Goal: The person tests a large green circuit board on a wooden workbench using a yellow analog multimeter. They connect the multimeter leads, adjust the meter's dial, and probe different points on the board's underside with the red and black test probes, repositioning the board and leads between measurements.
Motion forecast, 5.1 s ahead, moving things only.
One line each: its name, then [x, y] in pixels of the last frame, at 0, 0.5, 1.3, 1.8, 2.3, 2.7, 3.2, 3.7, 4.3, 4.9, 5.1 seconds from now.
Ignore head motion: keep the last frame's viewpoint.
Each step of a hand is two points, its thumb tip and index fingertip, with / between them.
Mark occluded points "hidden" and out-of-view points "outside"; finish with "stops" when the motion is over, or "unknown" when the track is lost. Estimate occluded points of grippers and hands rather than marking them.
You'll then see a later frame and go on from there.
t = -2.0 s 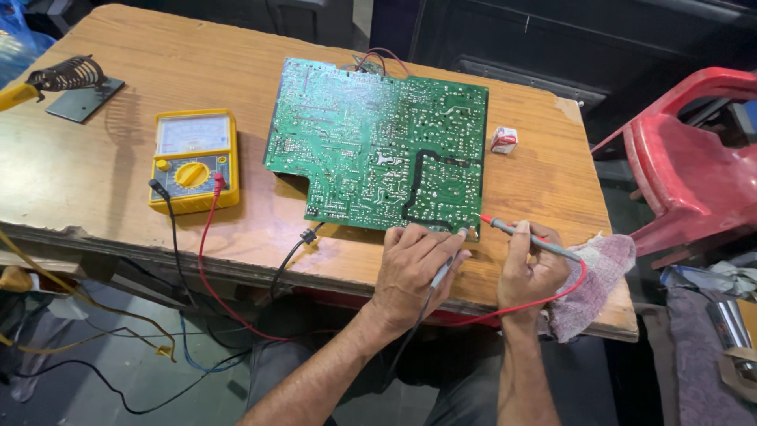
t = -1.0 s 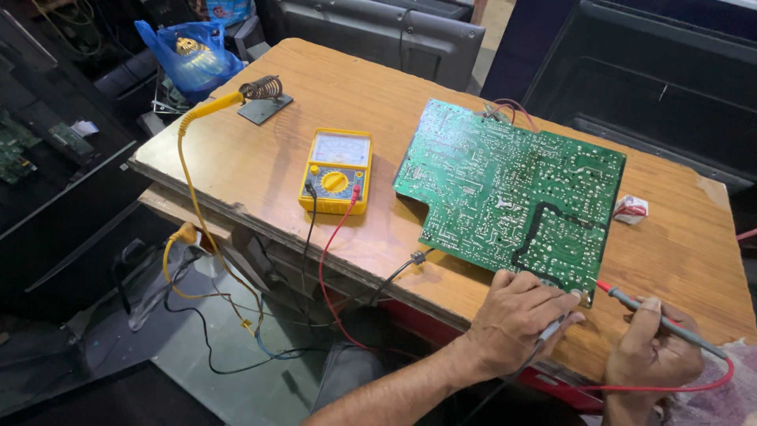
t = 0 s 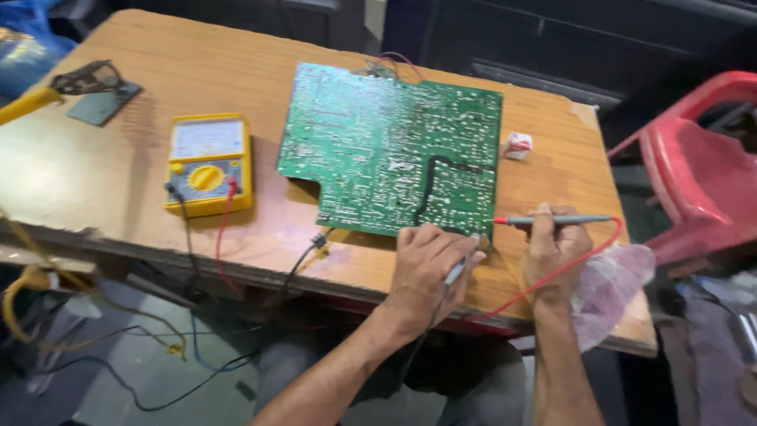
right hand: [545, 206]/[533, 218] [548, 212]/[536, 221] [535, 206]/[528, 212] [532, 205]/[524, 209] [536, 203]/[530, 216] [536, 206]/[528, 215] [534, 207]/[528, 215] [531, 209]/[522, 215] [529, 208]/[520, 214] [542, 212]/[535, 217] [542, 211]/[534, 218]

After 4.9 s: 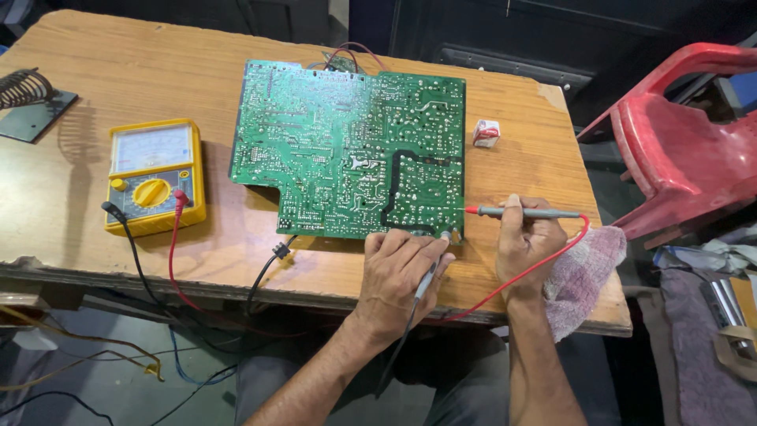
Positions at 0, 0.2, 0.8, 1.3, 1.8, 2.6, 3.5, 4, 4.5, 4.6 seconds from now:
red-tipped test probe: [522, 212] [522, 212] [521, 211] [514, 209] [515, 204] [501, 214] [182, 369] [183, 369] [119, 362] [80, 367]
black-tipped test probe: [429, 276] [429, 275] [430, 275] [431, 275] [430, 269] [411, 279] [182, 384] [183, 384] [118, 384] [80, 391]
black power cord with plug: [183, 402] [183, 402] [183, 402] [183, 402] [183, 402] [183, 402] [152, 414] [133, 421] outside outside
left hand: [448, 257]/[447, 241] [448, 258]/[447, 240] [449, 257]/[448, 239] [446, 259]/[447, 239] [446, 258]/[443, 241] [430, 272]/[416, 265] outside outside [101, 421]/[107, 401] outside
right hand: [514, 200]/[508, 205] [514, 199]/[507, 206] [513, 198]/[506, 205] [506, 199]/[498, 208] [508, 197]/[502, 205] [501, 219]/[493, 216] [162, 386]/[144, 376] [170, 390]/[151, 378] [124, 388]/[75, 388] [88, 393]/[32, 394]

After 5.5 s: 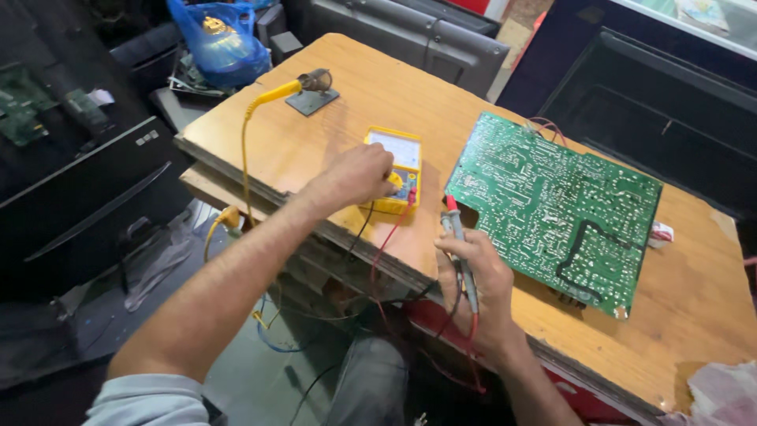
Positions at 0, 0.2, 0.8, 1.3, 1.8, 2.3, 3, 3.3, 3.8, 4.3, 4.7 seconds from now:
red-tipped test probe: [462, 252] [476, 258] [489, 270] [565, 304] [646, 360] [697, 355] [674, 348] [673, 347] [667, 346] [672, 347] [661, 344]
black-tipped test probe: [453, 254] [463, 256] [475, 264] [538, 276] [559, 304] [598, 311] [598, 310] [598, 311] [596, 316] [600, 313] [602, 314]
left hand: [393, 189]/[383, 174] [387, 185]/[391, 177] [387, 183]/[401, 191] [489, 280]/[510, 239] [584, 288]/[599, 268] [622, 310]/[630, 289] [619, 310]/[629, 289] [621, 311]/[629, 291] [619, 313]/[624, 293] stops
right hand: [439, 254]/[441, 241] [453, 261]/[454, 249] [467, 274]/[468, 260] [531, 297]/[546, 289] [600, 352]/[637, 336] [701, 348]/[686, 328] [653, 322]/[649, 315] [650, 320]/[646, 314] [649, 324]/[645, 320] [651, 320]/[645, 321] [641, 318]/[637, 317]

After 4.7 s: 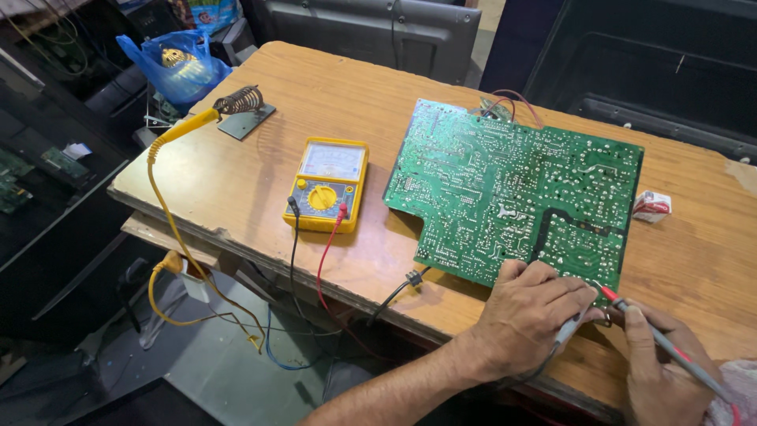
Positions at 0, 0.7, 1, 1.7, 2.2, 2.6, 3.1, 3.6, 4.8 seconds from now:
red-tipped test probe: [665, 343] [665, 349] [672, 354] [671, 352] [678, 348] [677, 347] [653, 342] [650, 321] [649, 328]
black-tipped test probe: [572, 324] [567, 333] [564, 330] [564, 332] [568, 328] [568, 329] [510, 328] [461, 311] [470, 321]
large green circuit board: [515, 206] [515, 206] [515, 206] [515, 206] [515, 206] [515, 206] [504, 208] [499, 205] [492, 206]
left hand: [597, 320]/[593, 297] [594, 322]/[596, 298] [593, 322]/[600, 298] [592, 323]/[596, 299] [595, 321]/[594, 298] [593, 321]/[593, 298] [541, 309]/[551, 286] [487, 294]/[490, 273] [494, 304]/[497, 283]
right hand: [637, 314]/[634, 312] [641, 320]/[637, 312] [651, 323]/[640, 318] [642, 324]/[636, 317] [649, 316]/[643, 311] [647, 316]/[641, 313] [628, 310]/[629, 288] [610, 299]/[615, 280] [613, 304]/[613, 284]

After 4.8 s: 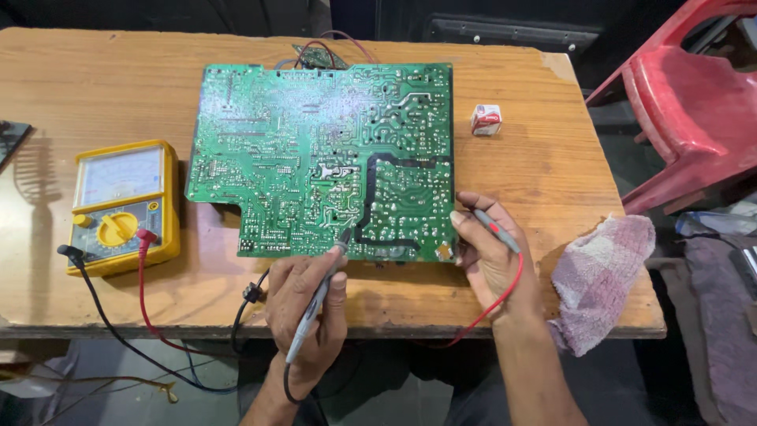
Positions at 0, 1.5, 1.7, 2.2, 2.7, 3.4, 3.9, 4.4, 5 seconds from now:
red-tipped test probe: [496, 230] [507, 224] [479, 226] [378, 350] [591, 412] [521, 278] [489, 227] [492, 226] [486, 236]
black-tipped test probe: [318, 298] [265, 296] [208, 299] [329, 335] [509, 330] [384, 266] [390, 241] stops
left hand: [340, 269]/[333, 248] [289, 257]/[278, 237] [222, 276]/[208, 248] outside/[225, 400] outside [403, 243]/[392, 205] [412, 215]/[406, 187] [410, 215]/[405, 192] [411, 218]/[406, 197]
right hand: [462, 220]/[461, 199] [472, 208]/[491, 181] [445, 219]/[462, 187] [361, 335]/[331, 316] [545, 351]/[546, 339] [496, 267]/[495, 230] [468, 215]/[480, 204] [477, 216]/[479, 201] [472, 225]/[472, 218]

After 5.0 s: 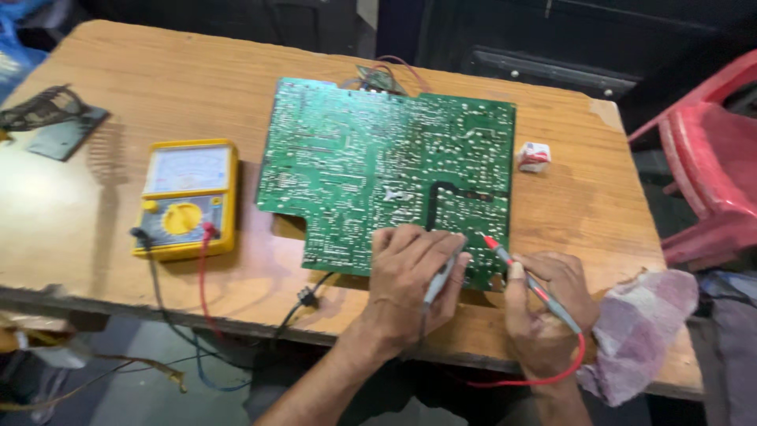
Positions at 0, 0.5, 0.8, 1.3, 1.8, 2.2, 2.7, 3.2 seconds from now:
red-tipped test probe: [532, 284] [538, 277] [537, 276] [536, 278] [536, 277] [536, 277] [537, 277] [561, 265]
right hand: [518, 271]/[520, 264] [513, 263]/[516, 271] [523, 270]/[521, 260] [520, 270]/[516, 261] [520, 271]/[519, 268] [522, 268]/[520, 280] [520, 266]/[517, 267] [552, 248]/[545, 244]

